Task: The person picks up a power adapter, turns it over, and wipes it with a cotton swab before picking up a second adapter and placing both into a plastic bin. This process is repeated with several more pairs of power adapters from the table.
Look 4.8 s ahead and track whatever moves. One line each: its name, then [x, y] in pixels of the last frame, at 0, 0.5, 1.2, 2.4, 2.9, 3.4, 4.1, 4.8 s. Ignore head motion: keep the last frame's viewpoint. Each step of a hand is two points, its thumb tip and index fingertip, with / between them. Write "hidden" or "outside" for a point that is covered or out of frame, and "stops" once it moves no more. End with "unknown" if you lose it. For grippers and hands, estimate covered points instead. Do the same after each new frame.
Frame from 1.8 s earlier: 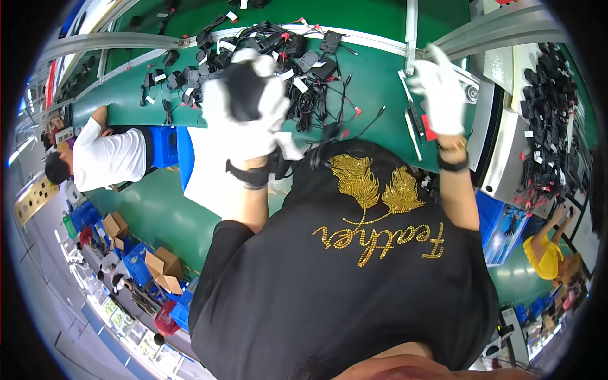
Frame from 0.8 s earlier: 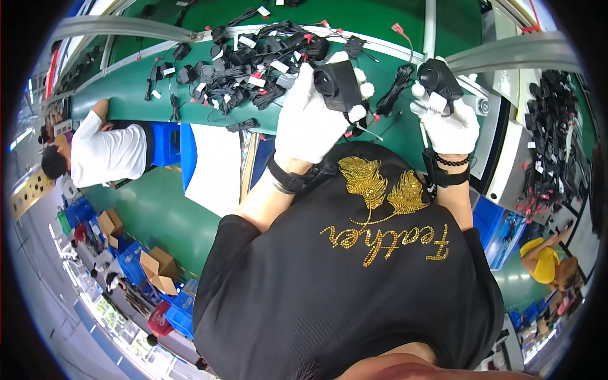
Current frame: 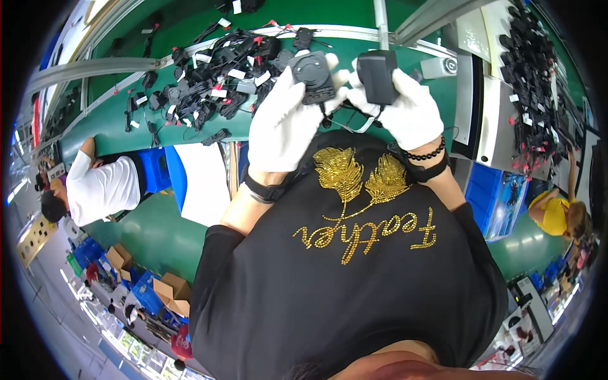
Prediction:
black power adapter with cable: [313, 77] [327, 84] [345, 110] [398, 70] [420, 90] [403, 74] [372, 117] [427, 122]
black power adapter with cable: [377, 77] [386, 80] [395, 98] [483, 82] [515, 116] [487, 88] [421, 118] [480, 138]
black power adapter with cable: hidden outside outside hidden [275, 2] [338, 26] hidden hidden
black power adapter with cable: hidden outside outside outside outside [353, 45] hidden hidden
left hand: [297, 82]/[314, 53] [354, 107]/[332, 65] [375, 121]/[361, 78] [289, 9]/outside outside [323, 35]/[324, 40] [412, 103]/[417, 90] [391, 60]/[399, 73]
right hand: [402, 73]/[365, 62] [365, 100]/[378, 55] [378, 124]/[401, 54] [457, 71]/[406, 46] [484, 112]/[439, 66] [459, 85]/[408, 59] [409, 100]/[388, 89] [451, 117]/[418, 106]

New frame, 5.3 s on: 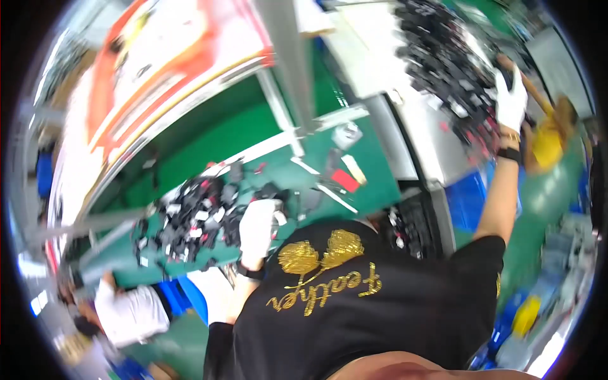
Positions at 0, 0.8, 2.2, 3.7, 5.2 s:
black power adapter with cable: [271, 195] [275, 193] [224, 219] [245, 226] [254, 233]
black power adapter with cable: [311, 199] [311, 199] [315, 194] [283, 210] [279, 218]
left hand: [274, 211]/[277, 206] [286, 197]/[267, 190] [190, 215]/[243, 185] [205, 218]/[250, 191] [287, 232]/[253, 217]
right hand: [497, 75]/[510, 64] [425, 104]/[434, 92] [301, 194]/[292, 183] [293, 228]/[279, 187] [284, 220]/[264, 201]

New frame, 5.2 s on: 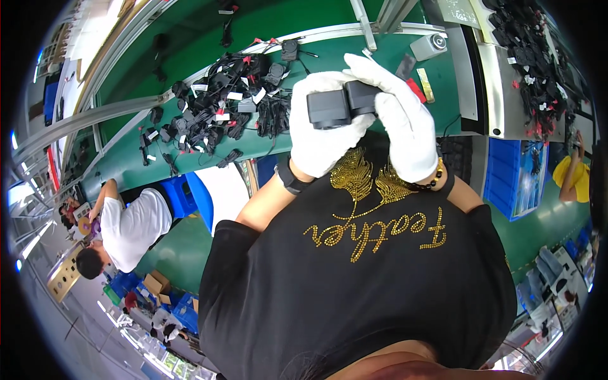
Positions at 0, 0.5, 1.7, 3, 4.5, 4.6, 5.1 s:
black power adapter with cable: [329, 108] [336, 105] [339, 113] [339, 64] hidden hidden [475, 30]
black power adapter with cable: [364, 98] [379, 110] [365, 148] [358, 80] hidden hidden [487, 30]
black power adapter with cable: [275, 73] [275, 73] [275, 73] [275, 73] [330, 64] [324, 70] [315, 84]
left hand: [370, 117]/[336, 85] [364, 129]/[348, 83] [349, 138]/[364, 95] [354, 72]/[335, 44] [322, 79]/[325, 66] [330, 103]/[333, 91] [326, 126]/[329, 121]
right hand: [384, 95]/[359, 67] [364, 123]/[364, 90] [368, 164]/[366, 98] [339, 100]/[355, 42] unknown

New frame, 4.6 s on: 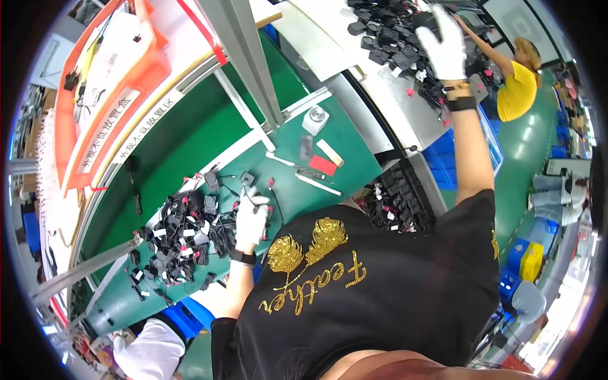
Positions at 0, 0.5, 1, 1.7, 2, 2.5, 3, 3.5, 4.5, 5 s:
black power adapter with cable: [426, 21] [356, 64] [364, 45] hidden hidden hidden hidden hidden hidden hidden
black power adapter with cable: [432, 28] [366, 56] hidden hidden hidden hidden hidden hidden hidden hidden
black power adapter with cable: [248, 180] [249, 192] [256, 186] [260, 176] [262, 171] [242, 199] [249, 202] [243, 215] [238, 247] [250, 240]
black power adapter with cable: [212, 180] [212, 180] [212, 180] [217, 171] [198, 188] [209, 224] [219, 229] [231, 243] [217, 272] [243, 273]
left hand: [263, 208]/[262, 196] [271, 225]/[272, 220] [278, 218]/[278, 211] [228, 173]/[211, 166] [209, 182]/[201, 170] [179, 216]/[208, 192] [258, 228]/[216, 205] [260, 231]/[225, 220] [254, 267]/[217, 251] [269, 243]/[227, 250]
right hand: [418, 30]/[431, 5] [355, 71]/[355, 55] [363, 53]/[365, 43] [248, 192]/[243, 176] [263, 182]/[260, 171] [258, 213]/[244, 178] [266, 216]/[242, 181] [252, 235]/[235, 192] [246, 262]/[240, 217] [253, 288]/[269, 220]

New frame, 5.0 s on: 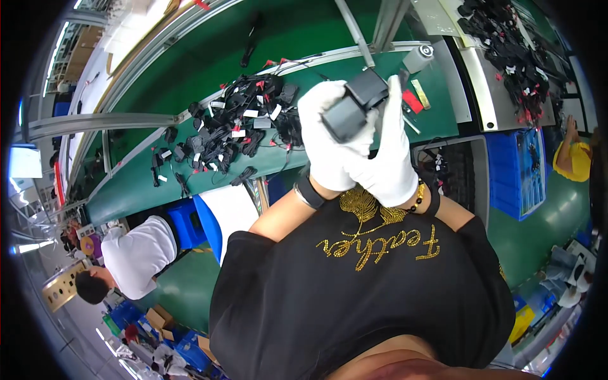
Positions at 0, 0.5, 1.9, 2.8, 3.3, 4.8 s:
black power adapter with cable: [367, 89] [457, 135] hidden [476, 318] [448, 225] hidden
black power adapter with cable: [344, 119] [434, 123] hidden [478, 312] [447, 214] hidden
left hand: [372, 114]/[338, 87] [378, 119]/[381, 92] [424, 201]/[427, 191] [449, 231]/[450, 235] [421, 185]/[430, 182] [371, 187]/[371, 182]
right hand: [334, 155]/[396, 75] [485, 119]/[430, 94] [558, 251]/[562, 225] [476, 315]/[477, 315] [446, 206]/[453, 223] [413, 210]/[418, 204]

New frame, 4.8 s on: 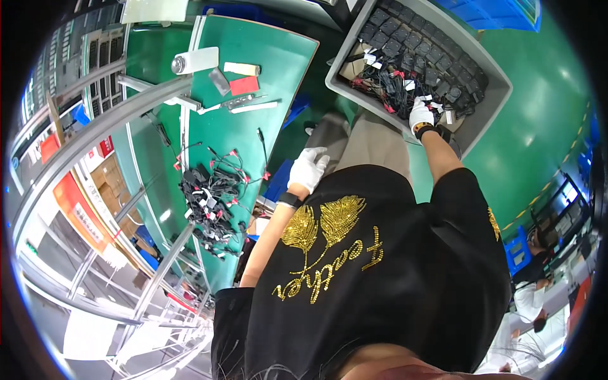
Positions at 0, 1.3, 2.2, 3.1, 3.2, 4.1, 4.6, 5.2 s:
black power adapter with cable: hidden hidden [195, 110] [166, 162] [164, 168] [179, 204] [191, 209] [189, 232]
black power adapter with cable: hidden hidden hidden [204, 160] [204, 158] [181, 230] [179, 230] [206, 240]
left hand: [325, 157]/[323, 151] [315, 153]/[313, 146] [197, 118]/[196, 111] [210, 157]/[203, 162] [210, 157]/[203, 162] [166, 233]/[161, 218] [177, 245]/[167, 207] [219, 231]/[186, 234]
right hand: [416, 110]/[417, 98] [396, 87]/[399, 80] [208, 128]/[204, 114] [181, 178]/[174, 166] [181, 184]/[173, 173] [179, 198]/[183, 208] [205, 221]/[182, 195] [189, 244]/[170, 210]

